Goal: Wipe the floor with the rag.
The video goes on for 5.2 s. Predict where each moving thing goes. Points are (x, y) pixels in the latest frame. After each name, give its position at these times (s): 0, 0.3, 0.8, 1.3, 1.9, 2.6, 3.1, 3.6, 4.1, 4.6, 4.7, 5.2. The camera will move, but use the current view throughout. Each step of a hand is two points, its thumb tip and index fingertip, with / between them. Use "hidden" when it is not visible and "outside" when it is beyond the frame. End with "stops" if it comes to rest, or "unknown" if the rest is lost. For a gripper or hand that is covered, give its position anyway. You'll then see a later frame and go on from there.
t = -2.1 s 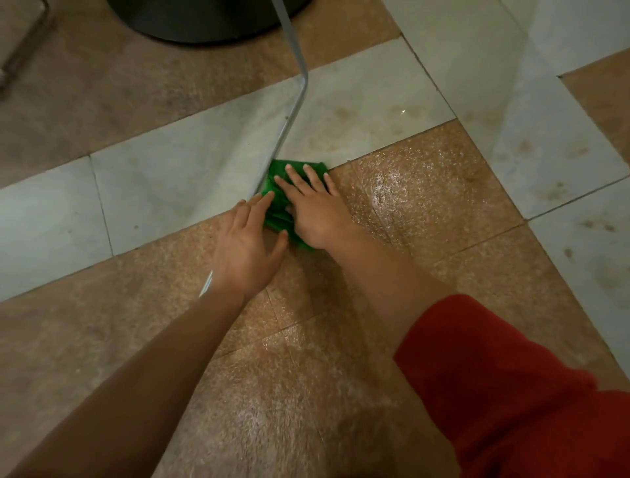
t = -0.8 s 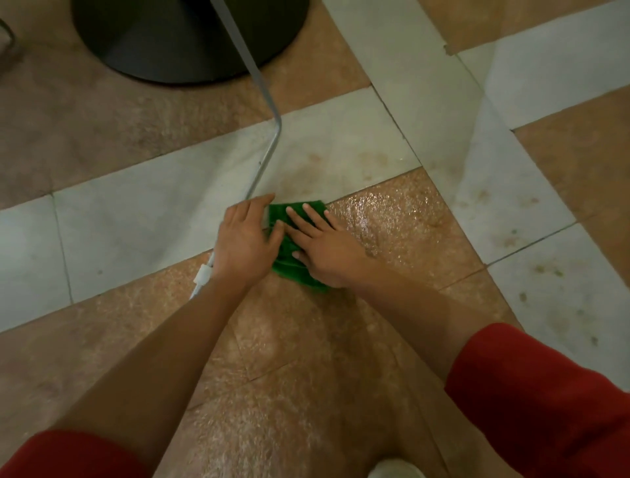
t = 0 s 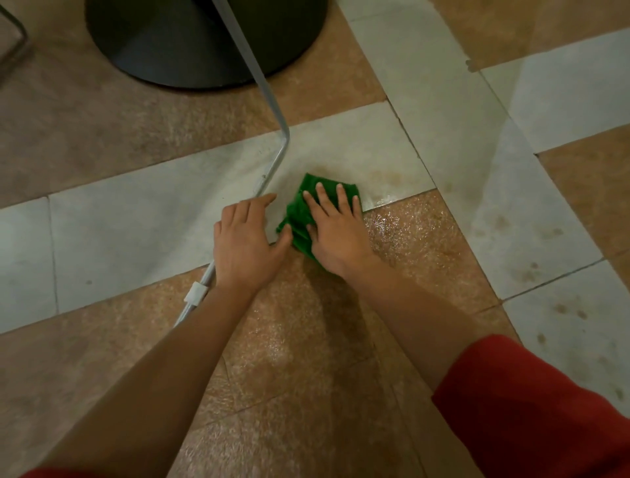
green cleaning rag: (320, 216) (336, 214) (303, 200) (313, 201) (327, 222) (335, 204) (366, 203) (376, 203) (392, 209) (403, 199) (400, 192) (421, 213)
left hand: (286, 224)/(271, 195) (280, 230)/(257, 194) (268, 230)/(246, 191) (276, 227)/(256, 191) (339, 232)/(321, 188) (360, 207)/(364, 173) (384, 213)/(391, 176) (397, 204)/(396, 168) (411, 219)/(418, 182) (424, 208)/(431, 173) (425, 193)/(424, 161) (443, 224)/(452, 192)
right hand: (308, 220)/(305, 186) (331, 213)/(329, 183) (296, 202)/(288, 171) (302, 203)/(300, 168) (347, 222)/(361, 182) (389, 213)/(401, 186) (399, 211)/(406, 188) (425, 212)/(429, 192) (436, 207)/(438, 185) (441, 206)/(447, 186) (443, 208)/(449, 188) (477, 211)/(479, 194)

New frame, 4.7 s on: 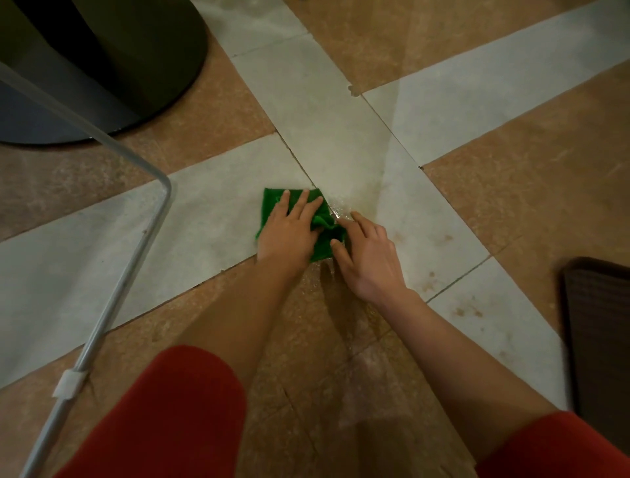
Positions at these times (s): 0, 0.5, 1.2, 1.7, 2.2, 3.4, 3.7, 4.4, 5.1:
green cleaning rag: (298, 224) (319, 242) (336, 265) (310, 268) (252, 249) (287, 204) (289, 193) (322, 264) (282, 286)
left hand: (320, 222)/(316, 190) (342, 250)/(346, 217) (363, 273)/(361, 237) (326, 278)/(332, 248) (272, 248)/(268, 211) (307, 204)/(302, 172) (312, 190)/(302, 161) (336, 278)/(348, 243) (307, 296)/(310, 257)
right hand: (334, 237)/(340, 214) (365, 235)/(369, 216) (360, 243)/(364, 225) (336, 238)/(342, 219) (320, 237)/(327, 216) (343, 236)/(348, 216) (355, 241)/(360, 219) (360, 247)/(367, 224) (312, 257)/(321, 235)

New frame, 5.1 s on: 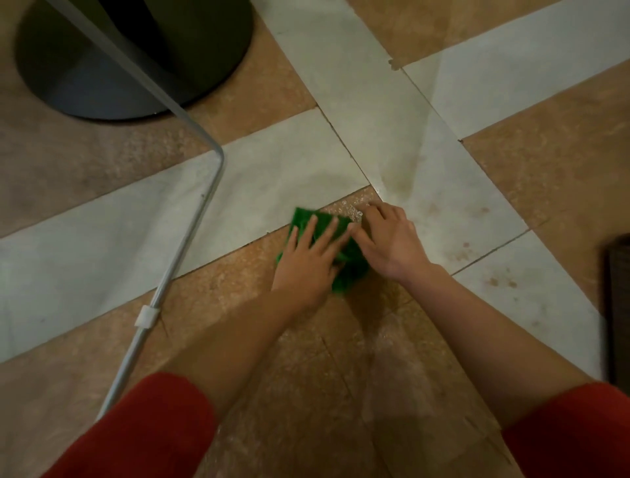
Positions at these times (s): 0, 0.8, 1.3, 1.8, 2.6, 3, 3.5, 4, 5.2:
green cleaning rag: (322, 247) (286, 241) (339, 270) (378, 246) (380, 174) (398, 162) (443, 173) (469, 193) (417, 204)
left hand: (344, 258)/(348, 222) (310, 245)/(305, 210) (363, 276)/(360, 240) (404, 253)/(406, 218) (403, 174)/(392, 143) (419, 162)/(414, 134) (465, 177)/(467, 148) (487, 201)/(500, 175) (426, 219)/(445, 189)
right hand: (351, 220)/(359, 202) (334, 234)/(341, 211) (359, 243)/(367, 218) (409, 231)/(413, 204) (434, 197)/(438, 174) (459, 195)/(461, 171) (478, 209)/(474, 195) (506, 213)/(504, 200) (464, 199)/(473, 174)

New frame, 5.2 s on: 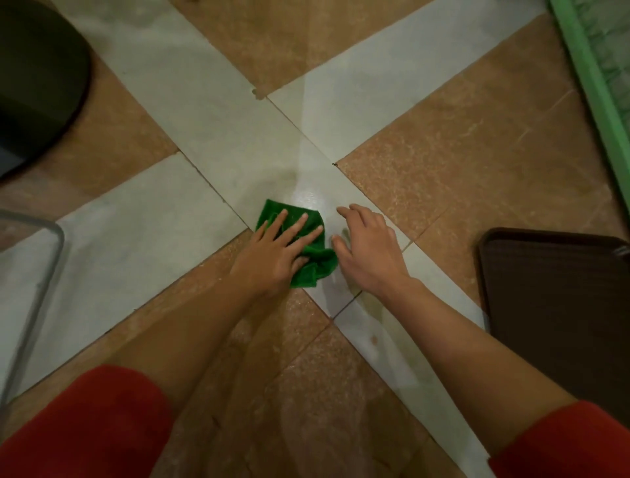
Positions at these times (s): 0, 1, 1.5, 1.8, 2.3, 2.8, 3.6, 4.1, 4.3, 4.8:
green cleaning rag: (296, 241) (278, 259) (279, 268) (295, 282) (318, 278) (341, 267) (352, 262) (338, 247) (357, 228) (348, 234)
left hand: (309, 255)/(319, 221) (301, 268)/(296, 230) (228, 267)/(220, 237) (248, 273)/(244, 242) (270, 273)/(267, 246) (301, 270)/(298, 244) (298, 254)/(300, 228) (295, 248)/(291, 219) (282, 246)/(276, 216) (283, 251)/(277, 218)
right hand: (334, 232)/(341, 203) (298, 246)/(302, 221) (240, 294)/(240, 265) (261, 288)/(267, 253) (283, 282)/(286, 246) (309, 269)/(323, 232) (330, 270)/(326, 237) (313, 255)/(313, 219) (327, 227)/(341, 195) (321, 238)/(324, 205)

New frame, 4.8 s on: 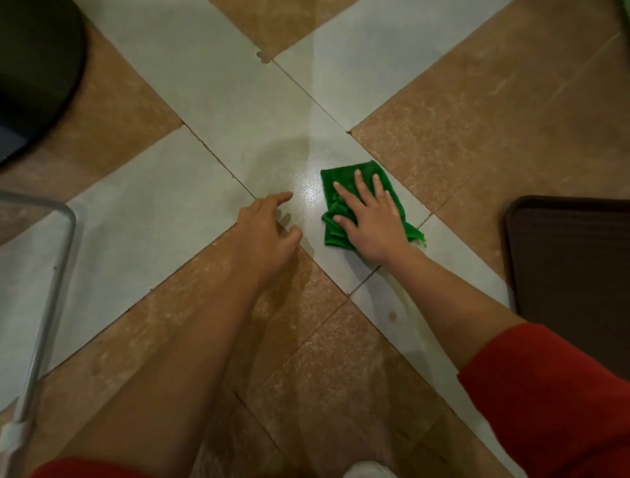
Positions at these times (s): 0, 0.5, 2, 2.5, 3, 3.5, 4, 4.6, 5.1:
green cleaning rag: (364, 207) (342, 233) (389, 257) (410, 260) (425, 249) (421, 258) (424, 287) (425, 306) (444, 355)
left hand: (297, 227)/(290, 192) (293, 224)/(292, 190) (354, 251)/(353, 216) (376, 253)/(378, 218) (382, 256)/(385, 221) (365, 259)/(369, 224) (392, 279)/(394, 246) (395, 291)/(399, 258) (409, 305)/(415, 268)
right hand: (336, 213)/(338, 177) (318, 245)/(311, 210) (366, 265)/(359, 228) (394, 269)/(388, 223) (411, 257)/(410, 210) (408, 269)/(396, 223) (409, 299)/(405, 251) (400, 315)/(405, 271) (424, 370)/(429, 323)

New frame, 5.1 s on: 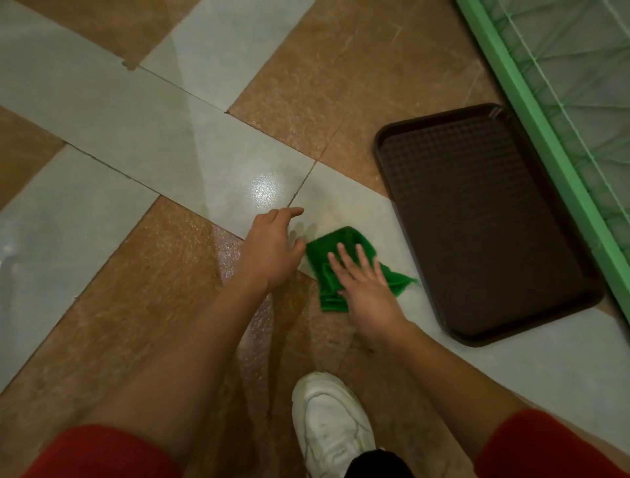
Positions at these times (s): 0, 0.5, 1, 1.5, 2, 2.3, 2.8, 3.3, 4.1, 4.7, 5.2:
green cleaning rag: (350, 269) (375, 254) (355, 248) (327, 242) (286, 200) (259, 214) (189, 245) (143, 266) (140, 282) (298, 286) (355, 289)
left hand: (301, 234)/(299, 204) (337, 238)/(336, 208) (327, 236)/(326, 208) (297, 233)/(296, 205) (245, 227)/(243, 201) (213, 229)/(212, 202) (149, 250)/(142, 215) (86, 303)/(70, 267) (79, 318)/(49, 289) (194, 290)/(175, 244) (275, 276)/(267, 236)
right hand: (340, 288)/(331, 247) (359, 268)/(358, 230) (332, 261)/(333, 223) (302, 258)/(295, 218) (261, 212)/(261, 174) (248, 228)/(233, 196) (178, 267)/(151, 236) (128, 289)/(102, 263) (128, 306)/(102, 277) (280, 300)/(276, 260) (335, 296)/(339, 260)

